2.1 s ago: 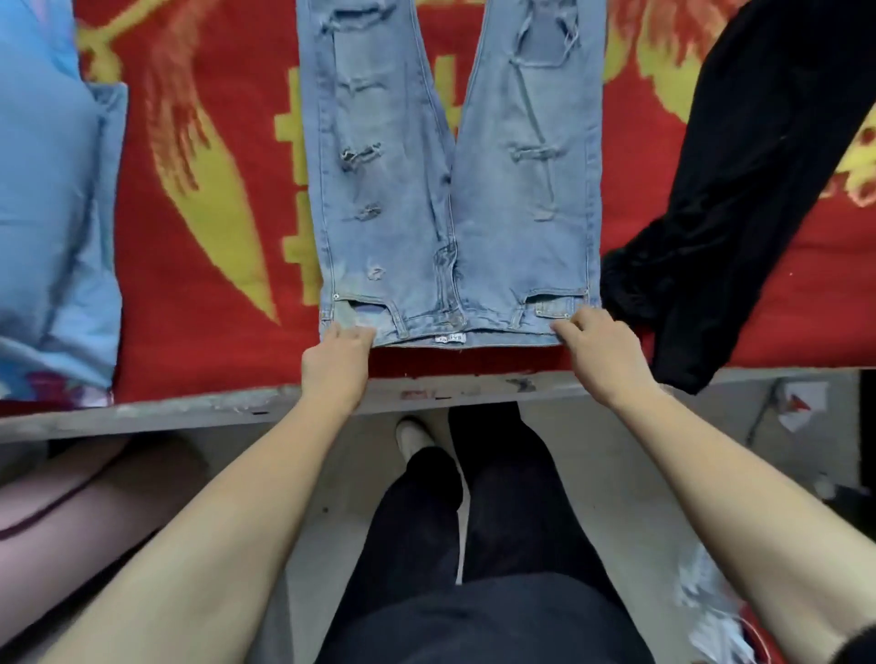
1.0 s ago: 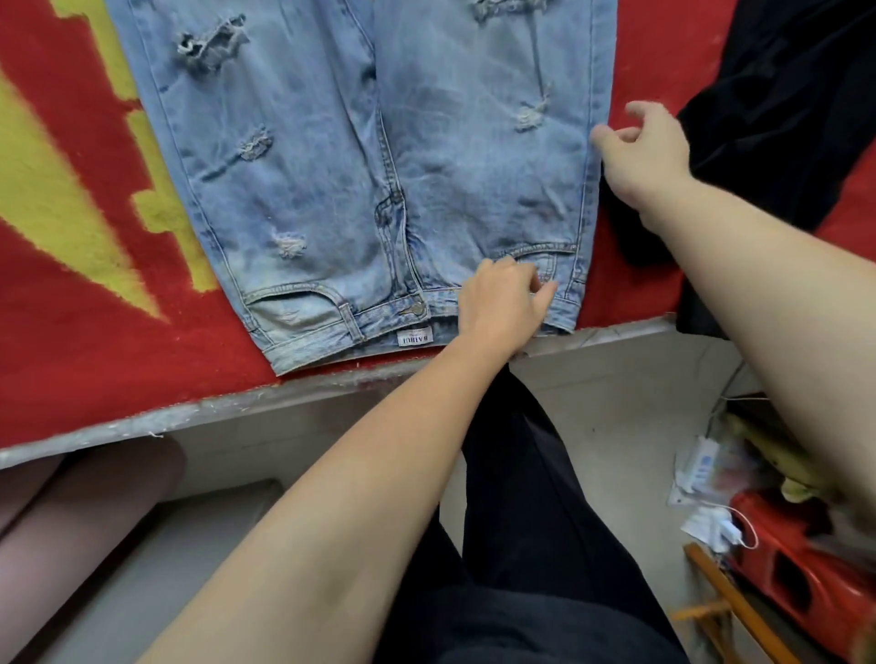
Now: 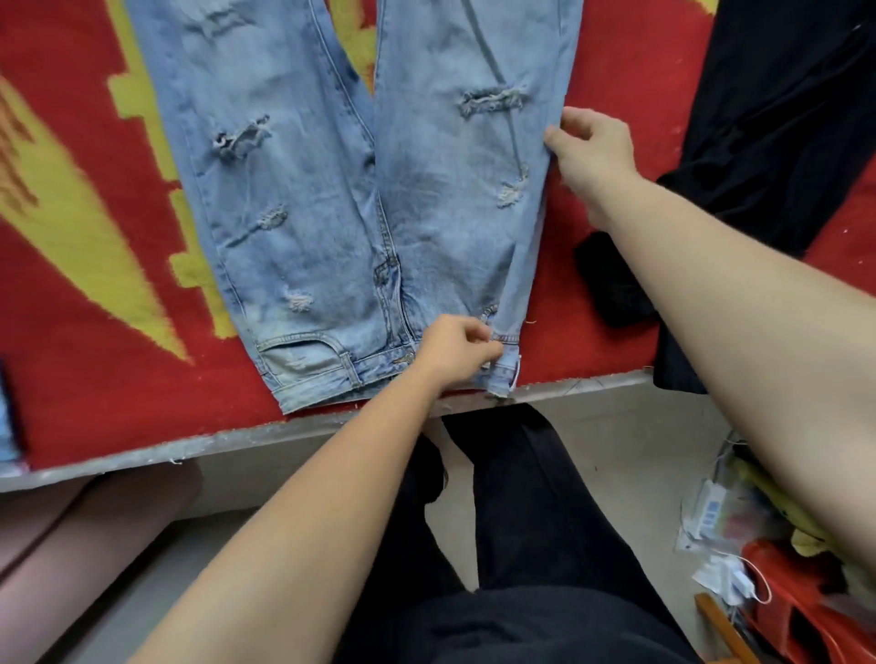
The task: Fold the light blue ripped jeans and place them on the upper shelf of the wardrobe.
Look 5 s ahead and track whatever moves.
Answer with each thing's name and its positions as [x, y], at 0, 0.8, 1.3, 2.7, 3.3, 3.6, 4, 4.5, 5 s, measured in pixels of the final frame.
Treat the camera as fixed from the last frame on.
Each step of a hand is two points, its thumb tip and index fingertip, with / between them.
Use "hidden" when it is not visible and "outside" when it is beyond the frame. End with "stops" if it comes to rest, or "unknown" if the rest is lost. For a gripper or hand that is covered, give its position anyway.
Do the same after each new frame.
light blue ripped jeans: [424, 137] [276, 145] [280, 162] [295, 168] [311, 144] [298, 122] [254, 82] [276, 107] [263, 119]
left hand: [497, 351]/[490, 350] [266, 372]/[259, 362] [284, 376]/[264, 377] [225, 150]/[202, 147] outside outside outside outside outside
right hand: [545, 131]/[537, 117] [172, 187]/[177, 165] [325, 227]/[349, 171] [350, 123]/[380, 84] outside outside outside outside outside

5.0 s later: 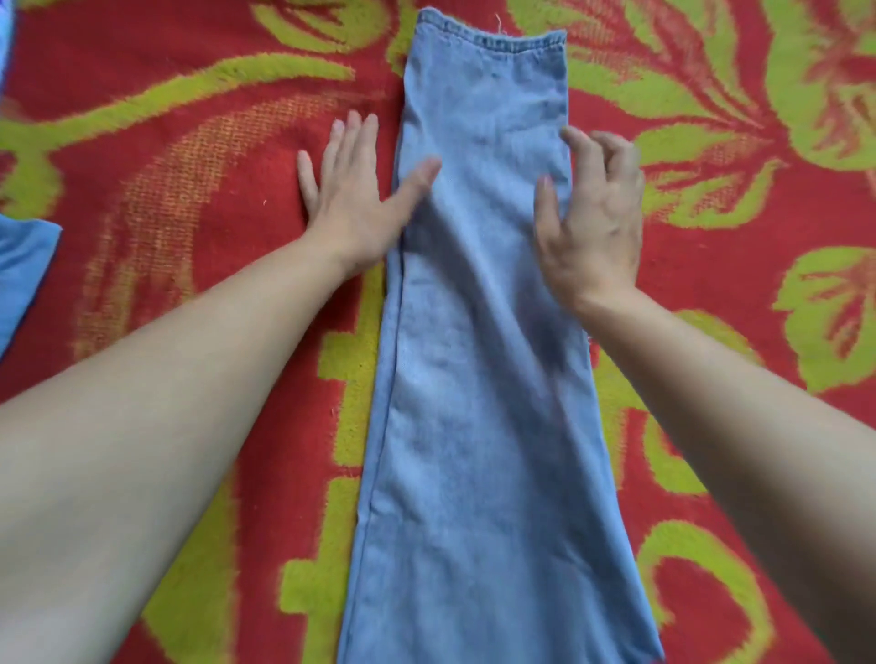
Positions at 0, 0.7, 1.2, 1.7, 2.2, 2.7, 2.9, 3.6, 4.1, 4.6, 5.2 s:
light blue ripped jeans: [486, 424] [489, 424] [483, 477] [489, 586] outside outside outside [525, 663] [510, 610] outside outside
left hand: [428, 164]/[371, 125] [395, 267]/[377, 216] [406, 568]/[378, 493] outside outside outside outside outside outside outside outside
right hand: [549, 181]/[570, 140] [566, 256]/[588, 238] [509, 562]/[560, 499] outside outside outside outside outside outside outside outside

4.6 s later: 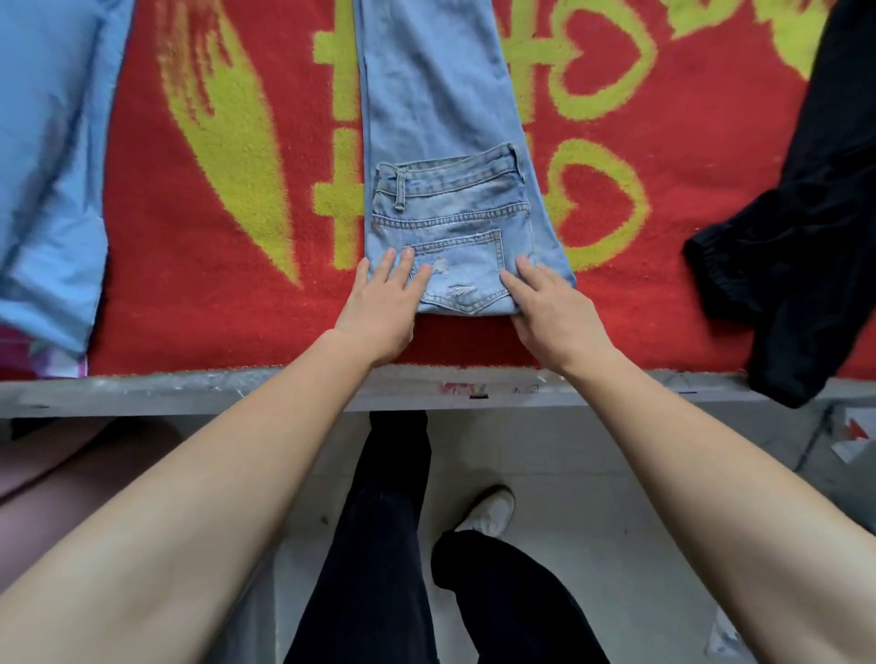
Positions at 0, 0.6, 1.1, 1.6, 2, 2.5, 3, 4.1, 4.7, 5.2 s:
light blue ripped jeans: [452, 178] [448, 265] [439, 203] [440, 203] [445, 206] [443, 239] [425, 162] [430, 165] [445, 201] [437, 59]
left hand: [403, 310]/[422, 257] [373, 312]/[372, 313] [380, 190]/[375, 185] [440, 313]/[419, 241] [414, 312]/[423, 246] [385, 271]/[387, 254] [413, 184]/[406, 133] [390, 153]/[324, 89] [440, 183]/[419, 178] outside/[354, 12]
right hand: [521, 311]/[508, 273] [538, 300]/[539, 271] [496, 173]/[527, 145] [475, 299]/[485, 244] [505, 312]/[492, 247] [515, 242]/[496, 221] [454, 179]/[461, 126] [509, 193]/[510, 240] [480, 238]/[479, 232] outside/[549, 22]

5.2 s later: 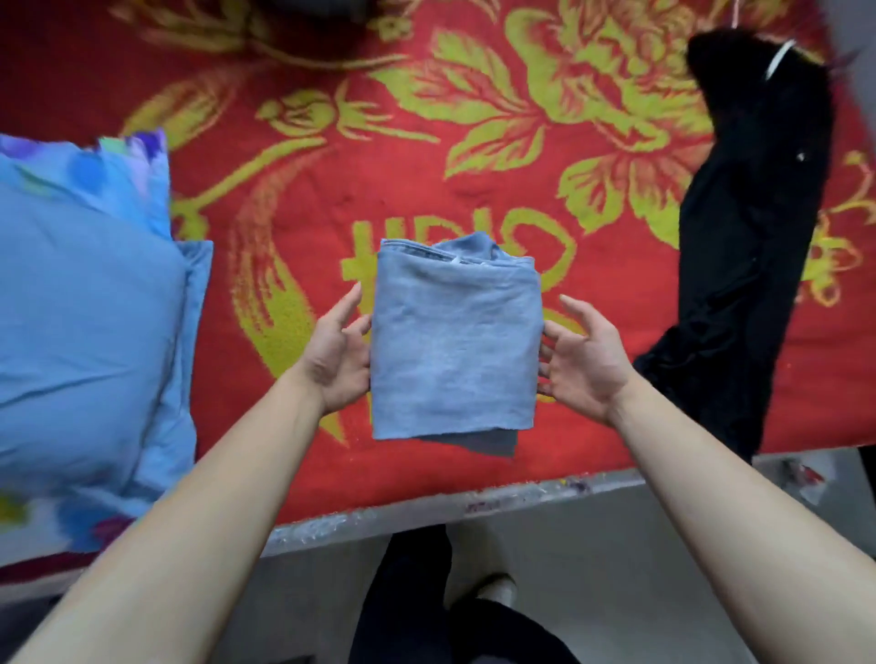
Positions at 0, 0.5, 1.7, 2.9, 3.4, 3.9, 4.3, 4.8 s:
light blue ripped jeans: [454, 342] [591, 273] hidden hidden hidden hidden hidden hidden
left hand: [366, 289]/[401, 313] [287, 168]/[388, 161] unknown
right hand: [556, 301]/[513, 320] outside/[715, 76] unknown

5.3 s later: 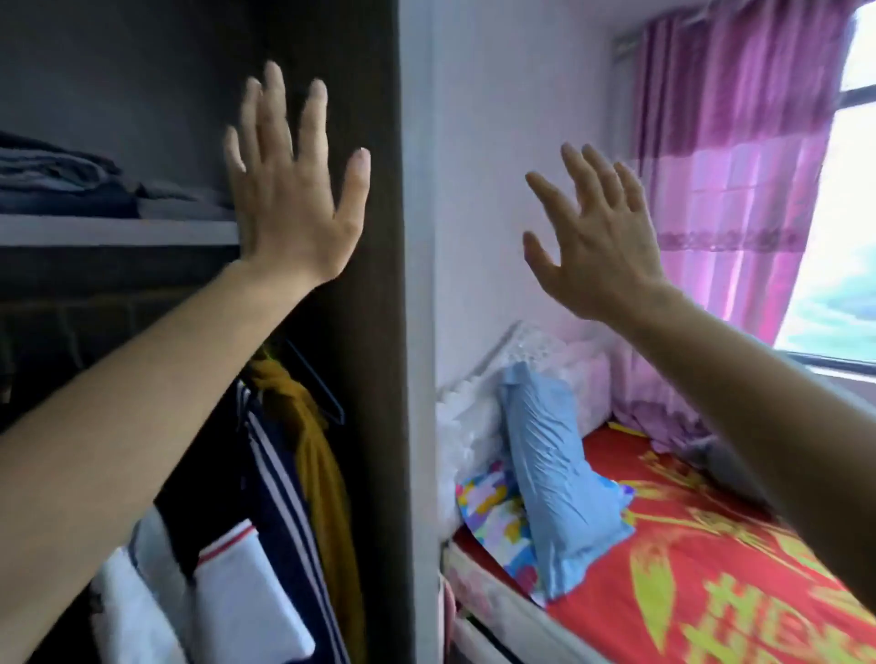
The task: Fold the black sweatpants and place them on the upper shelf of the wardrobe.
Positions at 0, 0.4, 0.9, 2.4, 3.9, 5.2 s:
left hand: [358, 146]/[314, 82] [834, 380]/[782, 321] outside outside outside outside
right hand: [528, 232]/[540, 174] outside outside outside outside outside

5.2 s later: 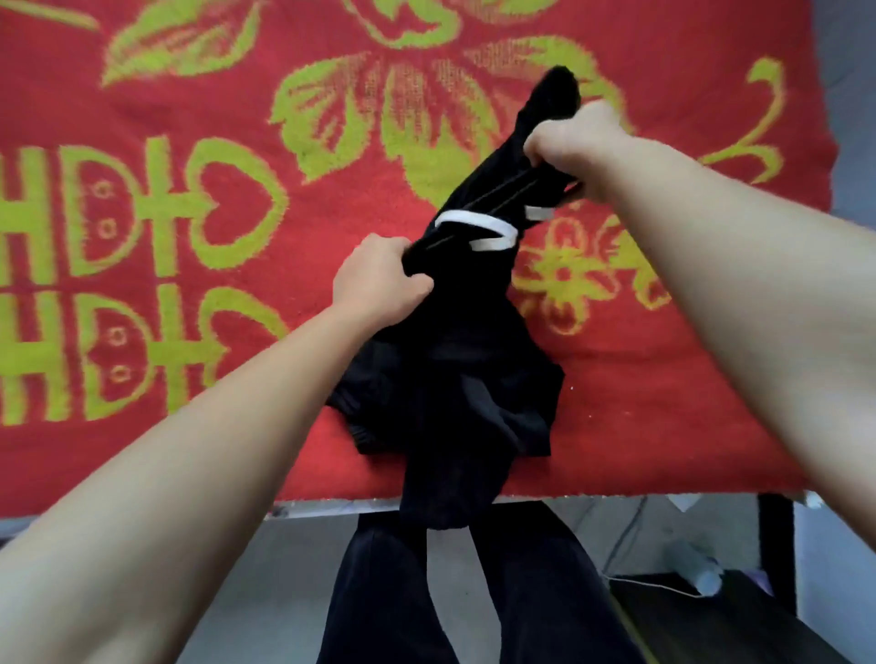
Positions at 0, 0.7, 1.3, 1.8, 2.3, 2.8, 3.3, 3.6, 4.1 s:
black sweatpants: [458, 335] hidden hidden [374, 364] [384, 353] [376, 265] hidden hidden hidden

